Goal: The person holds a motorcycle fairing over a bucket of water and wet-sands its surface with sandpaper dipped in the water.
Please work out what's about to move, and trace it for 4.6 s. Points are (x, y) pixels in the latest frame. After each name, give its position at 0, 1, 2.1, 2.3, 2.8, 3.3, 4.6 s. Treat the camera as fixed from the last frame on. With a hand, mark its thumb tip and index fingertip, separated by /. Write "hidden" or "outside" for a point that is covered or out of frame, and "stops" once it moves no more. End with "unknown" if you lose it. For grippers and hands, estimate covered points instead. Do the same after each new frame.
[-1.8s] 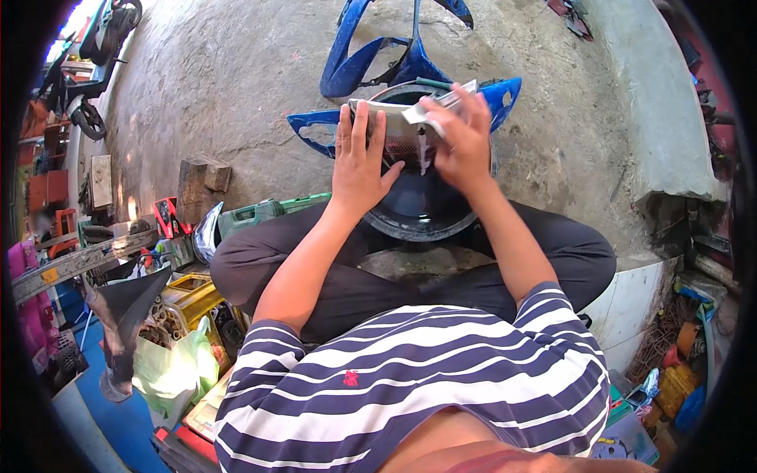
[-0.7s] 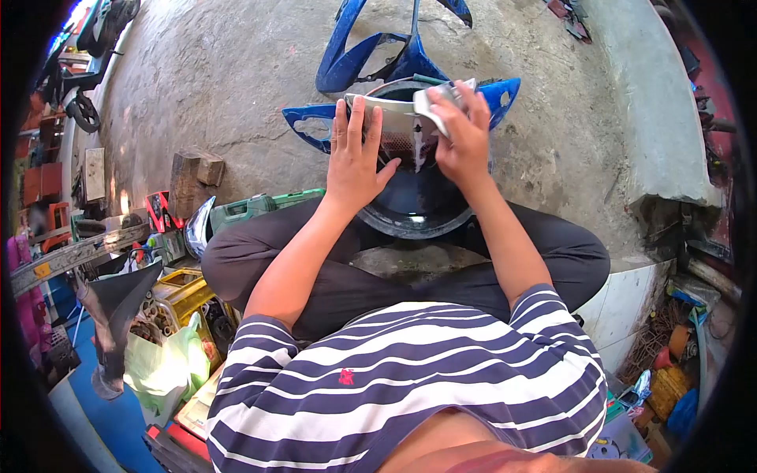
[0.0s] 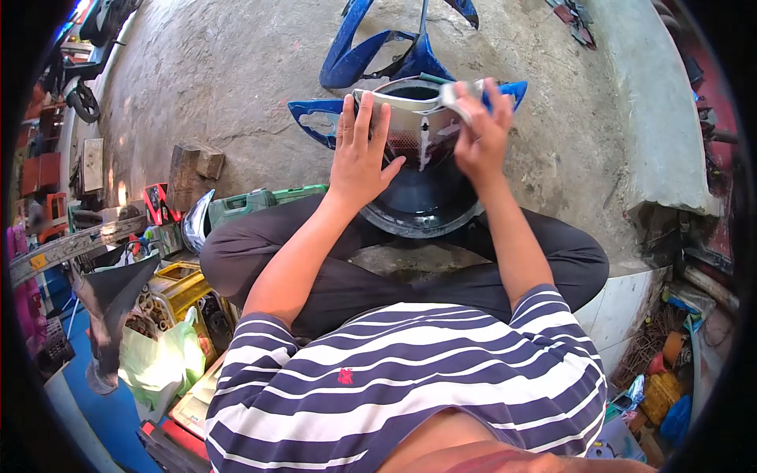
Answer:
folded sandpaper sheet: (455, 98) (468, 94) (447, 100) (446, 98) (475, 87) (432, 120) (470, 91)
right hand: (462, 122)/(455, 104) (467, 119)/(465, 100) (451, 126)/(445, 104) (454, 125)/(446, 101) (473, 112)/(468, 92) (449, 134)/(440, 117) (466, 123)/(461, 100)

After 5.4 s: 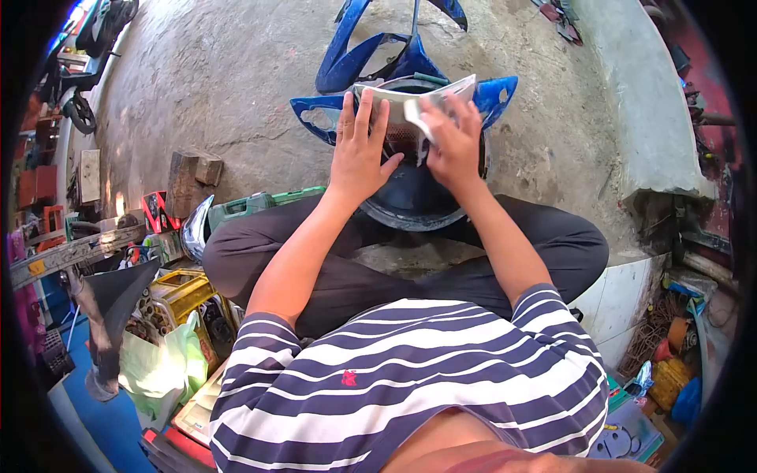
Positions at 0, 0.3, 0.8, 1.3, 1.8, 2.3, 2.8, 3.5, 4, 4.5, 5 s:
folded sandpaper sheet: (421, 115) (447, 100) (426, 114) (466, 88) (427, 116) (468, 86) (426, 118) (431, 111) (467, 83) (430, 109) (444, 102)
right hand: (445, 126)/(435, 108) (451, 124)/(445, 106) (448, 129)/(434, 109) (476, 117)/(464, 96) (454, 132)/(438, 109) (470, 113)/(462, 92) (449, 131)/(437, 110) (450, 128)/(439, 106) (470, 110)/(460, 90) (448, 128)/(434, 110) (461, 116)/(449, 96)

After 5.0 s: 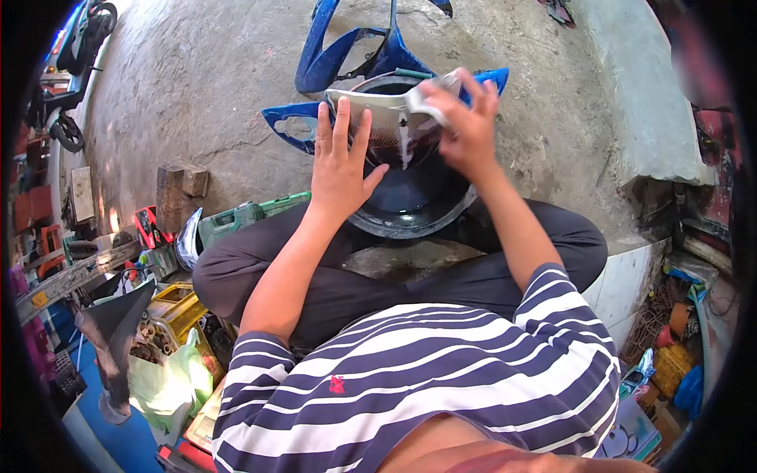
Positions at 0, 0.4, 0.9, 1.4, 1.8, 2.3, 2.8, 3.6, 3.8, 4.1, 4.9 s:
folded sandpaper sheet: (426, 103) (453, 78) (431, 96) (448, 81) (435, 94) (438, 85) (462, 72) (455, 79) (435, 90) (445, 81) (440, 90)
right hand: (446, 116)/(431, 97) (459, 108)/(447, 87) (450, 115)/(435, 95) (463, 108)/(446, 86) (454, 109)/(441, 93) (454, 108)/(440, 89) (467, 94)/(459, 77) (461, 109)/(450, 83) (452, 113)/(439, 89) (460, 104)/(447, 80) (452, 111)/(439, 87)

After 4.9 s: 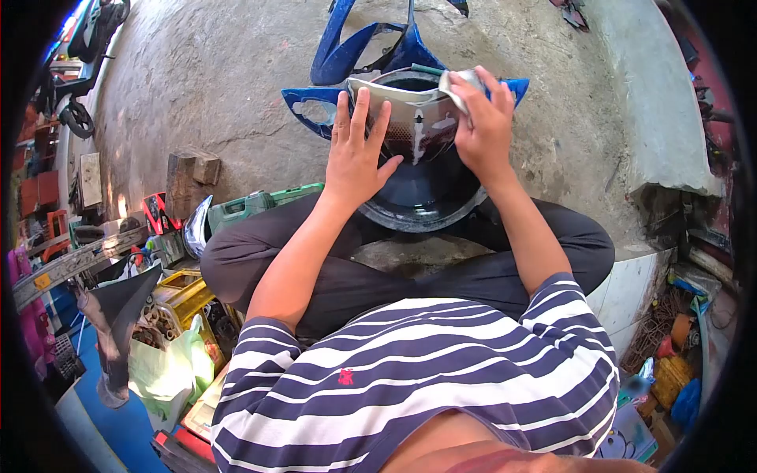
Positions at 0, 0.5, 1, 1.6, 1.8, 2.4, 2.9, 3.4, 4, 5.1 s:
folded sandpaper sheet: (457, 85) (472, 73) (434, 94) (462, 81) (441, 107) (511, 93) (457, 100) (460, 103) (442, 114) (441, 123)
right hand: (468, 107)/(456, 83) (476, 104)/(464, 80) (445, 116)/(432, 91) (467, 109)/(454, 83) (449, 122)/(437, 94) (508, 87)/(503, 72) (465, 116)/(452, 89) (462, 123)/(453, 103) (456, 125)/(448, 105) (444, 136)/(438, 115)

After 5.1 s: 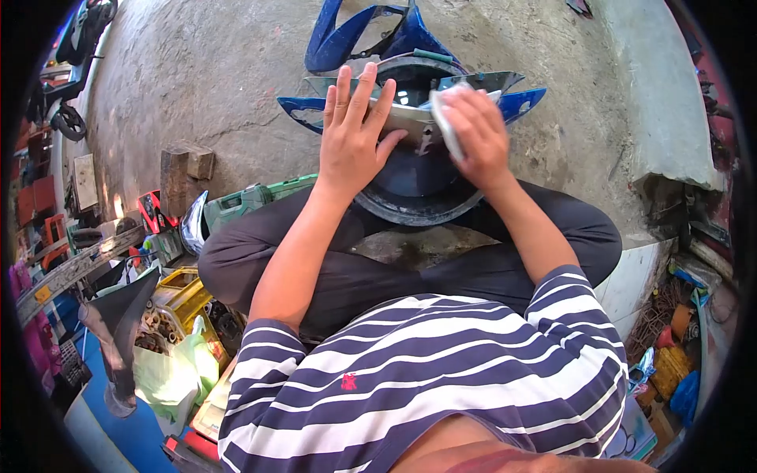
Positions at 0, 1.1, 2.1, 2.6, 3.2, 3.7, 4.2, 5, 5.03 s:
folded sandpaper sheet: (450, 114) (444, 82) (444, 76) (456, 83) (459, 76) (466, 76) (477, 76) (459, 87) (459, 88)
left hand: (399, 133)/(396, 84) (413, 126)/(391, 63) (413, 128)/(393, 64) stops
right hand: (452, 126)/(446, 105) (458, 105)/(439, 72) (457, 95)/(439, 69) (470, 96)/(450, 71) (477, 91)/(452, 68) (489, 89)/(461, 66) (494, 93)/(469, 68) (479, 98)/(450, 72) (475, 99)/(444, 73)

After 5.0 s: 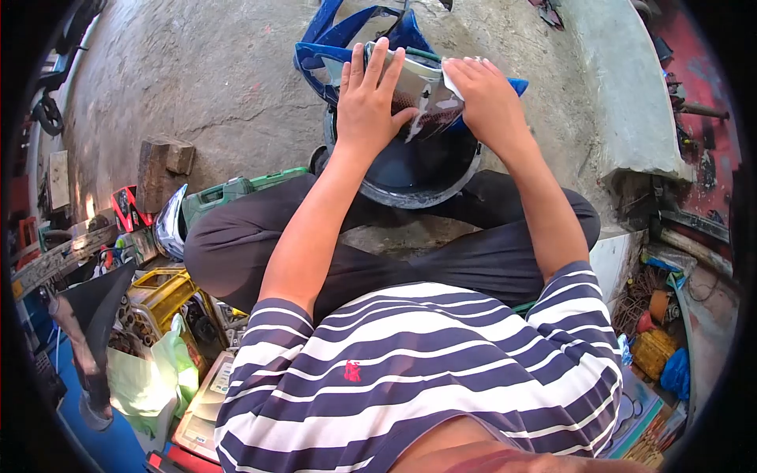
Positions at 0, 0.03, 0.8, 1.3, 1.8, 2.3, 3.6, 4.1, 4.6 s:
folded sandpaper sheet: (454, 77) (454, 77) (483, 67) (473, 75) (465, 70) (475, 71) (463, 67) (460, 73) (455, 68)
right hand: (472, 86)/(447, 63) (468, 87)/(441, 64) (489, 87)/(474, 61) (480, 91)/(462, 67) (473, 87)/(461, 61) (476, 90)/(465, 65) (476, 89)/(458, 63) (468, 90)/(448, 64) (467, 91)/(446, 65)

